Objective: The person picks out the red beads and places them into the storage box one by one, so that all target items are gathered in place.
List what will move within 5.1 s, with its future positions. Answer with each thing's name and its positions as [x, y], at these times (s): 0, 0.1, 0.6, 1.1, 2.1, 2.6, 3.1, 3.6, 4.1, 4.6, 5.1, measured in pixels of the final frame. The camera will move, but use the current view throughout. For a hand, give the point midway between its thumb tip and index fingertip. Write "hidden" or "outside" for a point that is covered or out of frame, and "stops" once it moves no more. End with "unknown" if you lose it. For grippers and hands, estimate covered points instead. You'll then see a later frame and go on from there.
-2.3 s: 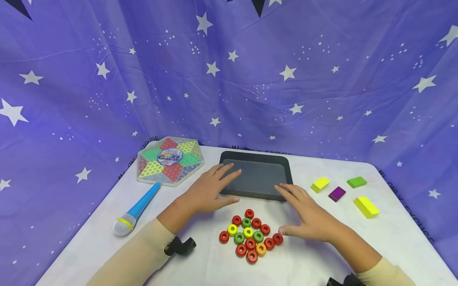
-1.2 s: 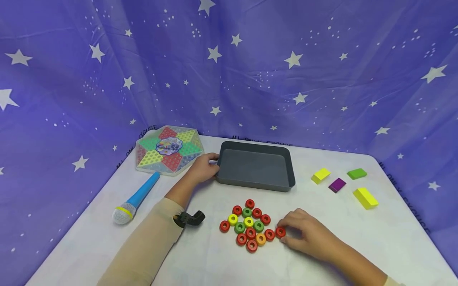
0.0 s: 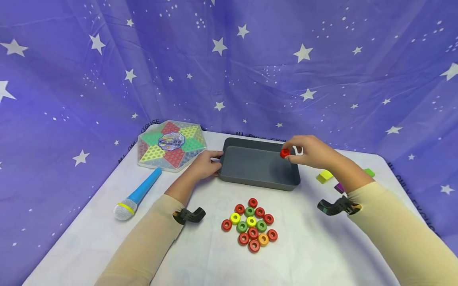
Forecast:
red ring bead: [268, 218] [268, 218] [268, 218] [268, 218] [268, 218] [268, 218] [267, 218] [271, 211] [274, 188] [267, 163] [266, 149]
right hand: [287, 155] [286, 154] [281, 152] [280, 156] [279, 178] [273, 215] [269, 223] [273, 216] [276, 193] [269, 167] [268, 152]

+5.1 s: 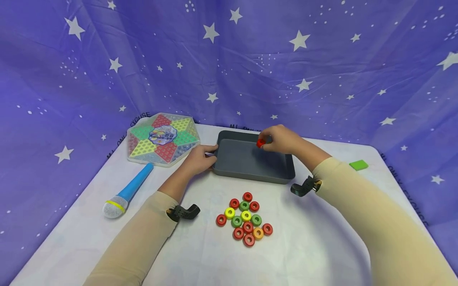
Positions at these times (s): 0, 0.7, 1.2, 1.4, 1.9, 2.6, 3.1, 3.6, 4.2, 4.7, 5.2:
red ring bead: [267, 229] [267, 229] [267, 229] [267, 229] [267, 229] [267, 229] [269, 230] [272, 215] [270, 177] [265, 143] [256, 136]
right hand: [263, 146] [262, 148] [263, 146] [266, 145] [269, 161] [273, 223] [269, 237] [273, 221] [272, 182] [267, 147] [257, 138]

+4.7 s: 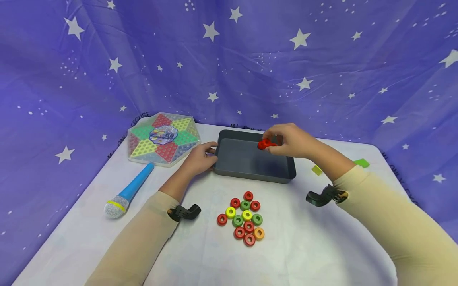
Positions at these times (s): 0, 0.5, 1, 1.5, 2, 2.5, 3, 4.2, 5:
red ring bead: [266, 142] [257, 136] [251, 140] [249, 144] stops
red ring bead: [255, 205] [255, 205] [255, 205] [255, 205] [255, 205] [255, 205] [255, 205] [261, 192] [258, 146]
right hand: [267, 146] [258, 137] [252, 142] [252, 146] [254, 141] [257, 170] [258, 204] [263, 197] [259, 149]

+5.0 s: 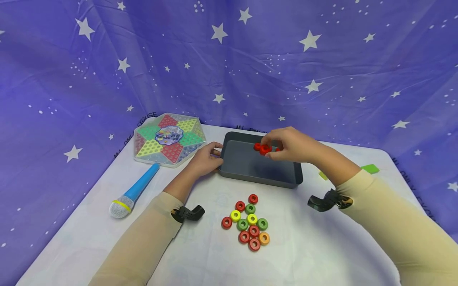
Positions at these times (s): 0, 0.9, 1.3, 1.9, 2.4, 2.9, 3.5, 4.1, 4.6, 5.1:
red ring bead: [265, 149] [248, 138] [245, 140] [245, 145] stops
red ring bead: [253, 199] [253, 199] [253, 199] [253, 199] [253, 199] [253, 199] [253, 200] [260, 190] [254, 157] [243, 142]
right hand: [266, 152] [249, 140] [247, 143] [248, 147] [249, 147] [260, 187] [254, 205] [262, 195] [255, 161] [242, 144]

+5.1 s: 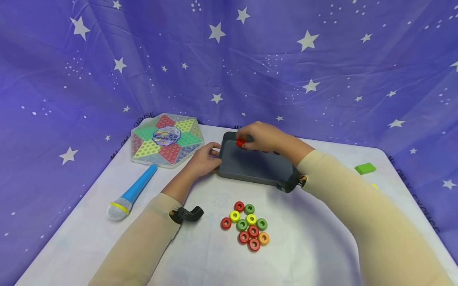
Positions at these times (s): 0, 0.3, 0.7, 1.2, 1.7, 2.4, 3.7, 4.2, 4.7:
red ring bead: [253, 231] [253, 231] [253, 231] [253, 231] [253, 231] [253, 231] [255, 232] [259, 201] [249, 168]
right hand: [240, 144] [237, 140] [234, 143] [235, 146] [234, 143] [256, 224] [257, 238] [260, 208] [250, 174]

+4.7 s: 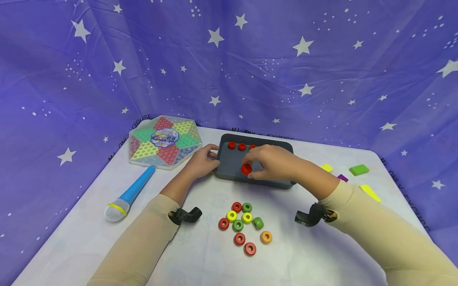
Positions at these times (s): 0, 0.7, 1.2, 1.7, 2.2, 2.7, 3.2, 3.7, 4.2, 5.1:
red ring bead: [246, 169] [230, 151] [228, 154] stops
red ring bead: [250, 249] [250, 249] [250, 249] [250, 249] [250, 249] [250, 249] [249, 251] [248, 250] [255, 195] [246, 153]
right hand: [247, 175] [231, 155] [229, 157] [229, 151] [244, 183] [249, 248] [249, 260] [249, 256] [257, 200] [247, 154]

